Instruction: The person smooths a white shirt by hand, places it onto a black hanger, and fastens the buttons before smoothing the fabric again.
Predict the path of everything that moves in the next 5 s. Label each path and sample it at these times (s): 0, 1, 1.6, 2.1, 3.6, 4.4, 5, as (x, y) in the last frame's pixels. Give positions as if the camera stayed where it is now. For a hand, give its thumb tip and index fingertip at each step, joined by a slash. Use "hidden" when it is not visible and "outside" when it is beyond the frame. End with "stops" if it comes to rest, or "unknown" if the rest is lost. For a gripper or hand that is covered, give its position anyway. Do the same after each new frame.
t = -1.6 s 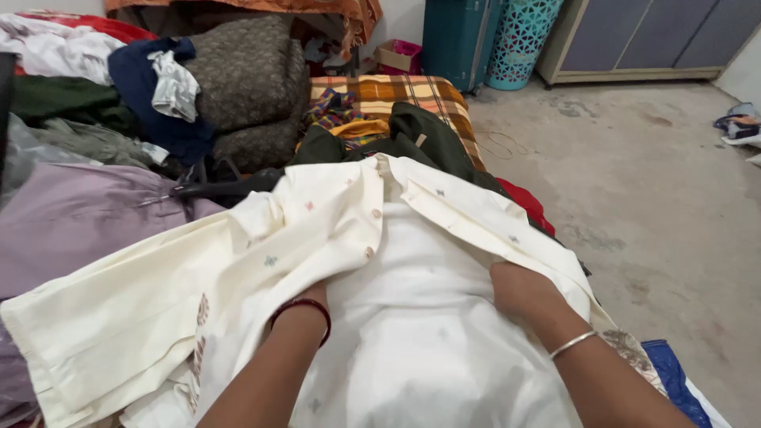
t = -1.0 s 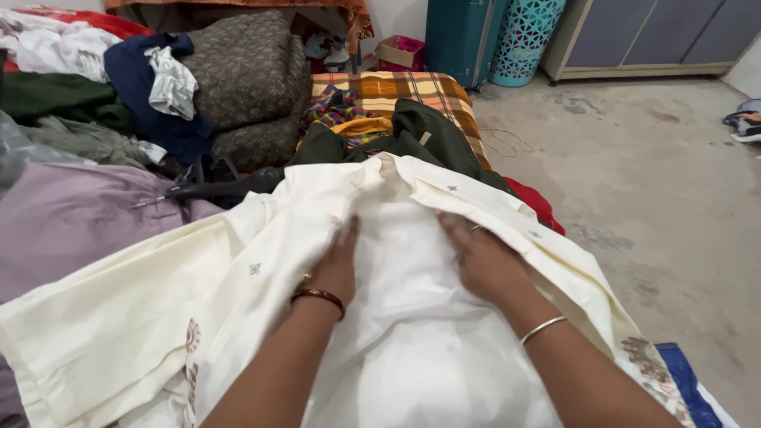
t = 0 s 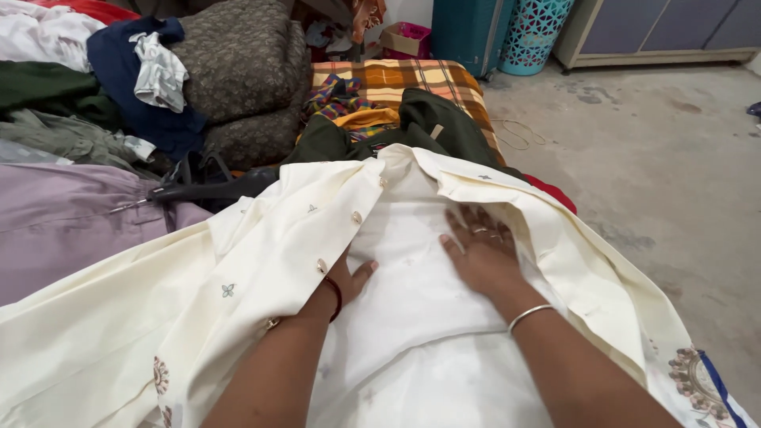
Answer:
white embroidered shirt: (410, 303) (431, 312) (440, 328) (437, 320) (430, 290) (421, 292) (417, 297)
left hand: (377, 266)/(347, 231) (396, 319)/(379, 257) (396, 360)/(389, 341) (398, 294)/(393, 260) (358, 232)/(343, 192) (373, 234)/(355, 193) (370, 243)/(341, 221)
right hand: (445, 242)/(446, 213) (481, 265)/(495, 232) (508, 304)/(507, 304) (470, 262)/(473, 259) (467, 211)/(478, 195) (424, 214)/(436, 188) (434, 223)/(448, 200)

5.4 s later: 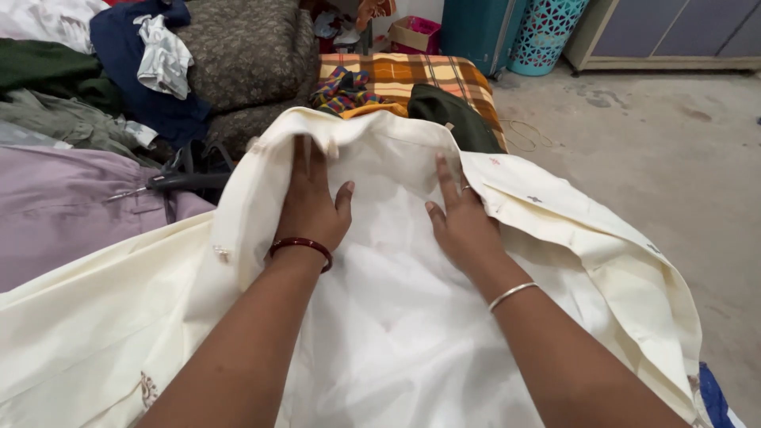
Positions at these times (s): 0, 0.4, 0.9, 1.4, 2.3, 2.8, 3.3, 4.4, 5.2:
white embroidered shirt: (404, 297) (410, 299) (419, 300) (418, 312) (416, 314) (408, 322) (411, 320) (414, 325) (415, 291)
left hand: (350, 188)/(314, 147) (337, 171)/(293, 121) (386, 171)/(410, 153) (327, 217)/(329, 217) (368, 234)/(361, 224) (365, 216)/(363, 219) (348, 217)/(347, 222) (361, 230)/(343, 245) (340, 179)/(302, 150)
right hand: (425, 209)/(437, 158) (454, 213)/(435, 153) (464, 191)/(465, 181) (478, 224)/(480, 220) (459, 211)/(464, 197) (379, 224)/(385, 216) (405, 231)/(421, 240) (444, 219)/(459, 233) (484, 173)/(490, 166)

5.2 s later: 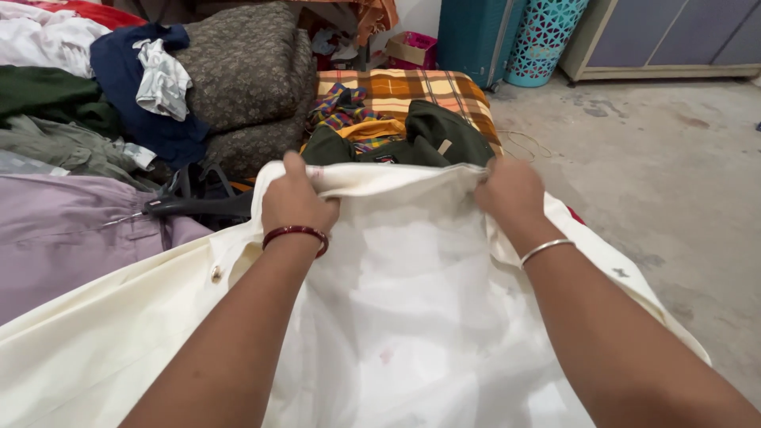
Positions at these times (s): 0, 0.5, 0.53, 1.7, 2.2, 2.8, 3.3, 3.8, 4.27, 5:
white embroidered shirt: (416, 309) (407, 320) (407, 320) (424, 322) (415, 332) (441, 331) (421, 342) (398, 343) (391, 325) (398, 313)
black hanger: (183, 206) (183, 206) (183, 206) (183, 206) (183, 206) (183, 206) (183, 206) (183, 206) (183, 206) (140, 207)
left hand: (338, 197)/(298, 168) (376, 241)/(386, 196) (383, 249)/(391, 206) (380, 277)/(360, 239) (310, 257)/(307, 229) (388, 274)/(376, 262) (386, 301)/(395, 271) (317, 283)/(327, 236) (346, 253)/(347, 232) (266, 211)/(254, 205)
right hand: (482, 186)/(489, 178) (418, 237)/(422, 198) (413, 246)/(414, 209) (433, 251)/(441, 225) (501, 282)/(497, 239) (473, 234)/(472, 233) (410, 286)/(410, 256) (440, 265)/(457, 240) (363, 288)/(361, 250) (364, 284)/(361, 246)

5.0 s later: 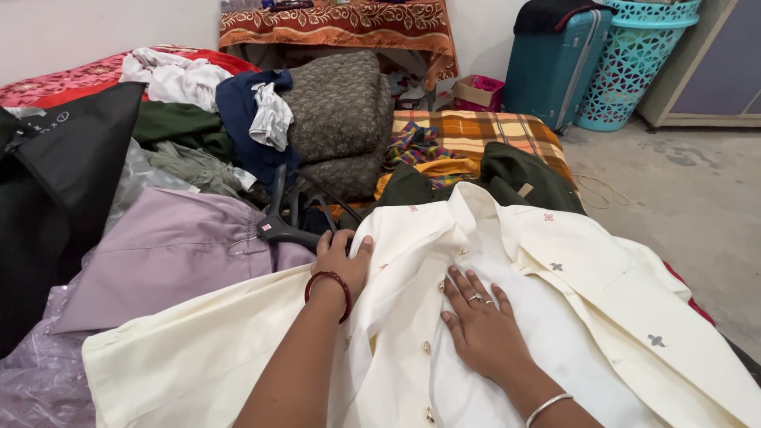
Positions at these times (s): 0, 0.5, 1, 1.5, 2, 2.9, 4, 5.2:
white embroidered shirt: (499, 339) (499, 339) (499, 339) (499, 339) (499, 339) (510, 355) (492, 348) (491, 355)
black hanger: (276, 228) (274, 230) (174, 211) (177, 244) (177, 244) (177, 244) (177, 235) (191, 248)
black hanger: (312, 214) (312, 214) (312, 214) (312, 214) (297, 217) (343, 234) (340, 261) (346, 268)
left hand: (368, 239)/(354, 233) (366, 248)/(343, 243) (277, 264)/(261, 255) (350, 253)/(345, 234) (335, 231)/(305, 222) (399, 287)/(391, 258) (316, 277)/(289, 266) (291, 271)/(297, 242)
right hand: (449, 314)/(445, 278) (448, 313)/(448, 280) (448, 312)/(448, 278) (448, 310)/(448, 279) (448, 304)/(453, 273) (408, 253)/(384, 233) (416, 265)/(404, 264) (441, 244)/(432, 198)

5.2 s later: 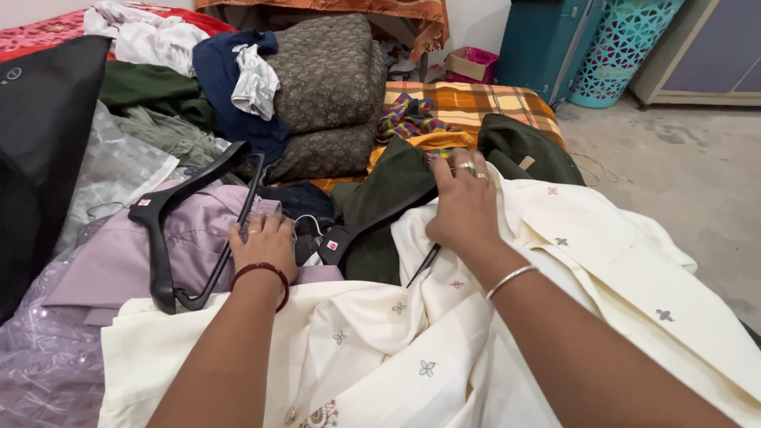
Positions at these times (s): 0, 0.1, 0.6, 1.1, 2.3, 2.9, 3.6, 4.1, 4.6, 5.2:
white embroidered shirt: (487, 327) (487, 327) (487, 327) (487, 327) (496, 346) (525, 368) stops
cream trousers: (172, 357) (172, 357) (172, 357) (172, 357) (172, 357) (234, 401) (369, 202) (503, 216) (497, 313) (666, 319)
black hanger: (342, 241) (344, 241) (377, 181) (498, 164) (503, 234) (515, 245) (535, 229) (573, 216) (559, 238) (612, 242)
left hand: (282, 244)/(288, 213) (291, 254)/(289, 221) (337, 224)/(319, 234) (426, 222)/(395, 181) (313, 336)/(303, 291) (270, 295)/(269, 282) (294, 116)/(300, 111) (440, 157)/(412, 154) (449, 300)/(384, 245) (468, 245)/(447, 235)
right hand: (446, 216)/(438, 166) (452, 213)/(439, 172) (486, 171)/(495, 166) (593, 227)/(602, 239) (568, 287)/(578, 277) (587, 297)/(590, 301) (593, 294)/(597, 294) (619, 288)/(618, 288) (597, 313)/(606, 296) (652, 338)/(641, 317)

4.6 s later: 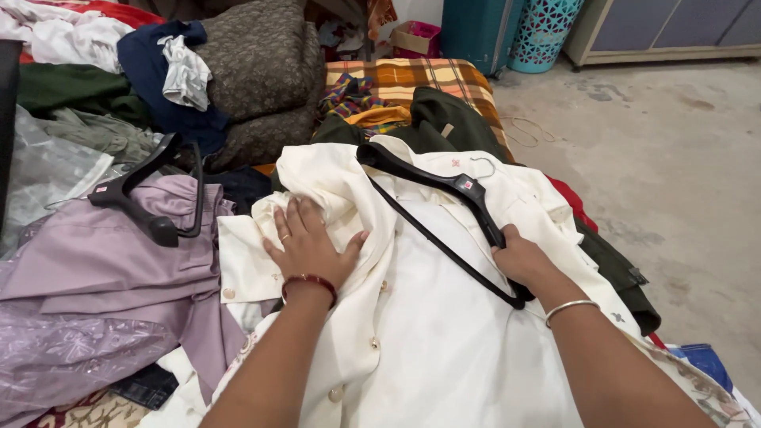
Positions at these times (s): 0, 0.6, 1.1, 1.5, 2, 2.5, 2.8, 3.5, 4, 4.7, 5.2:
cream trousers: (327, 220) (360, 190) (379, 229) (370, 237) (391, 280) (386, 304) (394, 306) (405, 320) (389, 321) (408, 311) (415, 313)
black hanger: (464, 190) (491, 185) (499, 202) (500, 209) (507, 179) (472, 204) (473, 198) (428, 194) (408, 231) (391, 258) (396, 257)
left hand: (364, 247)/(304, 207) (363, 195)/(347, 189) (432, 338)/(416, 280) (383, 331)/(390, 297) (441, 321)/(412, 301) (427, 324)/(410, 325) (402, 342)/(412, 326) (405, 261)/(382, 244) (362, 251)/(359, 245) (355, 232)/(362, 257) (359, 240)/(381, 260)
right hand: (494, 248)/(504, 235) (516, 255)/(516, 243) (516, 277)/(525, 249) (511, 287)/(522, 259) (517, 260)/(527, 229) (499, 281)/(504, 251) (501, 279)/(504, 248) (494, 277)/(476, 245) (484, 293)/(467, 266) (462, 216)/(467, 227) (455, 232)/(437, 221)

